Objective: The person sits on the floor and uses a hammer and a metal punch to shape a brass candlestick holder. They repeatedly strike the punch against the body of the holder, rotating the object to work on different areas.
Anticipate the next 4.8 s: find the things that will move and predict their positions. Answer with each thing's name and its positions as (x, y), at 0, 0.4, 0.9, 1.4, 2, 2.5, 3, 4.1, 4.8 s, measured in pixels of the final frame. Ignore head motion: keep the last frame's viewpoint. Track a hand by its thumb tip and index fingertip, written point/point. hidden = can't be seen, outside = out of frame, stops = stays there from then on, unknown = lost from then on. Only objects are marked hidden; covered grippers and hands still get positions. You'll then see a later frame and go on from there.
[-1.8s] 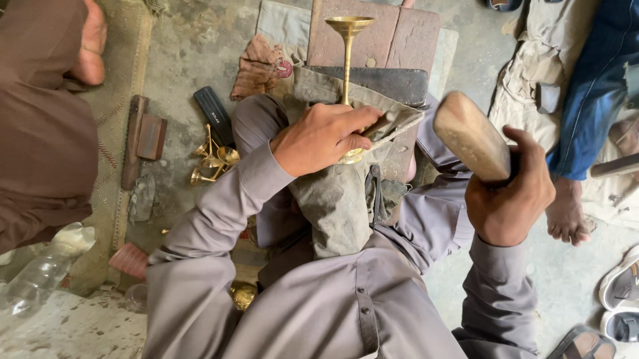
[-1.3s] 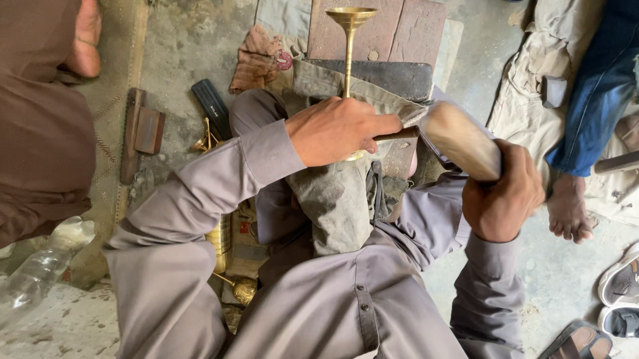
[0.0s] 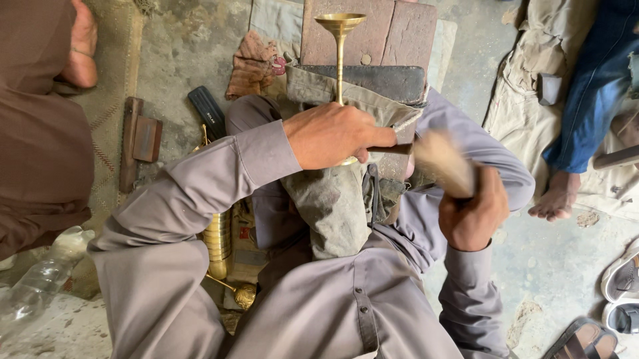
wooden block mallet: (454, 172) (519, 176) (506, 167) (511, 173) (467, 183) (461, 189) (460, 190) (488, 186) (481, 115)
metal punch: (387, 149) (379, 145) (380, 145) (381, 144) (324, 131) (300, 206) outside (320, 138) (331, 129)
left hand: (365, 149)/(389, 139) (362, 148)/(392, 135) (366, 153)/(392, 136) (366, 154)/(392, 134) (331, 146)/(330, 130) (319, 224)/(289, 183) outside (339, 146)/(321, 129) (348, 139)/(331, 124)
right hand: (457, 183)/(474, 166) (466, 181)/(487, 168) (458, 178)/(475, 164) (459, 179)/(481, 164) (458, 203)/(473, 189) (437, 207)/(458, 201) (437, 210)/(460, 198) (462, 214)/(483, 180) (486, 123)/(498, 71)

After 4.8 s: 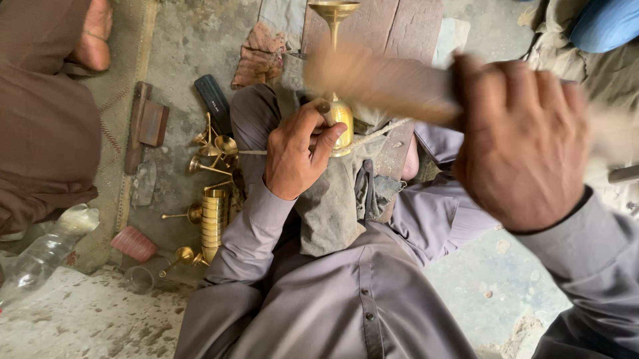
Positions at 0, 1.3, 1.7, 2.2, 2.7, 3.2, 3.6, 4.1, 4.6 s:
wooden block mallet: (459, 100) (458, 116) (400, 130) (376, 165) (385, 174) (410, 158) (418, 149) (425, 155) (437, 146)
metal punch: (327, 116) (300, 129) (302, 139) (304, 151) (309, 151) (308, 149) (314, 153) (321, 157) (321, 154)
left hand: (343, 126)/(328, 111) (323, 134)/(307, 121) (325, 152)/(312, 138) (324, 140)/(310, 133) (331, 142)/(318, 135) (335, 148)/(323, 136) (339, 145)/(322, 143) (343, 149)/(326, 146) (345, 153)/(332, 145)
right hand: (464, 108)/(474, 57) (486, 110)/(477, 74) (410, 108)/(403, 65) (372, 147)/(358, 109) (385, 143)/(361, 115) (385, 140)/(382, 99) (392, 137)/(393, 114) (393, 135)/(409, 110) (401, 129)/(415, 108)

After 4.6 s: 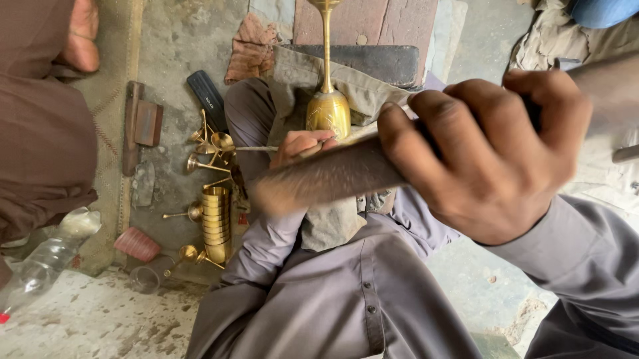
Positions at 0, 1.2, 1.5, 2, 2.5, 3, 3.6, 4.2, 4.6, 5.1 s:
wooden block mallet: (434, 145) (454, 134) (488, 130) (443, 141) (439, 112) (331, 43) (324, 50) (406, 64) (455, 118) (459, 124)
metal punch: (313, 149) (260, 132) (253, 148) (268, 122) (281, 105) (283, 105) (285, 111) (318, 111) (342, 110) (333, 104)
left hand: (339, 146)/(325, 139) (280, 132)/(262, 128) (266, 144)/(249, 138) (280, 126)/(273, 113) (297, 110)/(284, 91) (296, 111)/(289, 103) (300, 112)/(294, 105) (305, 106)/(296, 85) (342, 117)/(348, 97) (337, 118)/(334, 92)
right hand: (395, 126)/(410, 104) (450, 112)/(461, 86) (471, 112)/(467, 101) (452, 132)/(453, 112) (457, 134)/(447, 87) (360, 47)/(334, 7) (349, 36)/(329, 7) (433, 59)/(416, 29) (469, 117)/(464, 75) (489, 140)/(479, 94)

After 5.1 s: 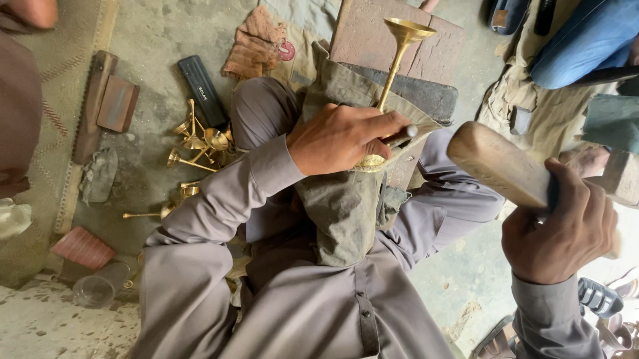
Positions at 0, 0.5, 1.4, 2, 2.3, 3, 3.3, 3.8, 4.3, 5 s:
wooden block mallet: (524, 182) (555, 164) (480, 120) (488, 124) (486, 122) (526, 162) (467, 199) (438, 208) (471, 206) (486, 199)
metal punch: (395, 138) (402, 142) (357, 136) (354, 136) (371, 139) (407, 146) (418, 168) (409, 197) (408, 155) (410, 153)
left hand: (394, 151)/(401, 127) (392, 148)/(413, 135) (373, 144)/(360, 133) (371, 145)/(358, 135) (373, 148)/(358, 136) (400, 154)/(418, 139) (402, 159)/(429, 160) (398, 174)/(403, 179) (395, 161)/(417, 147) (402, 157)/(419, 146)
right hand: (547, 199)/(557, 164) (533, 184)/(549, 154) (500, 116)/(502, 103) (536, 133)/(526, 92) (519, 120)/(516, 90) (514, 189)/(525, 168) (472, 205)/(495, 195) (438, 213)/(458, 204) (465, 207)/(490, 198) (470, 210)/(490, 199)

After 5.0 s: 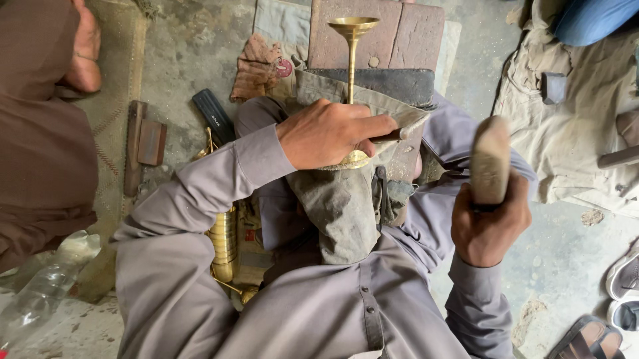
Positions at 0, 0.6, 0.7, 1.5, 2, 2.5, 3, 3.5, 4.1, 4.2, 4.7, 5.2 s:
wooden block mallet: (490, 172) (467, 170) (515, 159) (462, 177) (440, 176) (472, 152) (506, 114) (496, 112) (478, 173) (472, 182) (467, 188) (437, 192)
metal punch: (384, 136) (386, 141) (385, 136) (352, 10) (378, 12) (324, 104) (357, 113) (364, 117) (398, 146) (403, 154) (396, 151) (398, 161)
left hand: (378, 142)/(390, 127) (373, 146)/(389, 133) (373, 146)/(388, 132) (362, 21)/(354, 6) (373, 19)/outside (348, 127)/(333, 106) (367, 134)/(356, 106) (373, 140)/(361, 114) (374, 147)/(395, 139) (376, 148)/(401, 144) (379, 145)/(405, 140) (376, 147)/(404, 154)
right hand: (475, 187)/(494, 171) (475, 184)/(490, 163) (475, 179)/(496, 162) (449, 199)/(476, 180) (447, 170)/(447, 148) (458, 174)/(487, 150) (529, 147)/(542, 104) (511, 118)/(521, 83) (477, 189)/(498, 167) (466, 196)/(488, 175) (457, 205)/(481, 191) (438, 205)/(475, 188)

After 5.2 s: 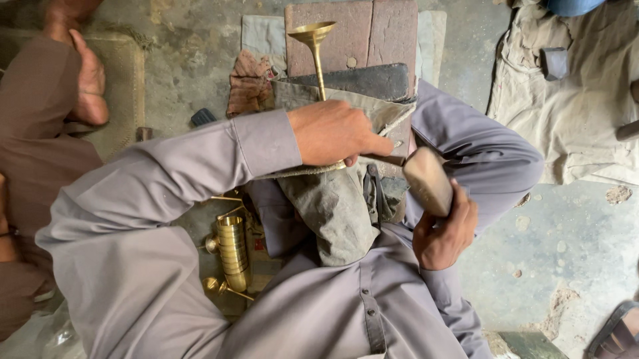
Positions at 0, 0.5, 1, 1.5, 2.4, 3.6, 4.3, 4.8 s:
wooden block mallet: (430, 184) (465, 197) (466, 180) (452, 142) (435, 74) (369, 32) (388, 46) (416, 63)
metal punch: (382, 158) (381, 163) (380, 158) (362, 136) (295, 107) (293, 107) (311, 112) (316, 113)
left hand: (359, 147)/(388, 150) (358, 155)/(377, 154) (356, 151)/(376, 148) (344, 130)/(364, 128) (317, 117)/(298, 108) (319, 113)/(300, 116) (326, 118)/(310, 116) (334, 120)/(313, 114)
right hand: (434, 198)/(467, 176) (428, 197)/(474, 180) (436, 176)/(473, 160) (460, 148)/(490, 115) (498, 100)/(467, 54) (453, 28)/(415, 7) (458, 45)/(417, 20) (474, 61)/(439, 35)

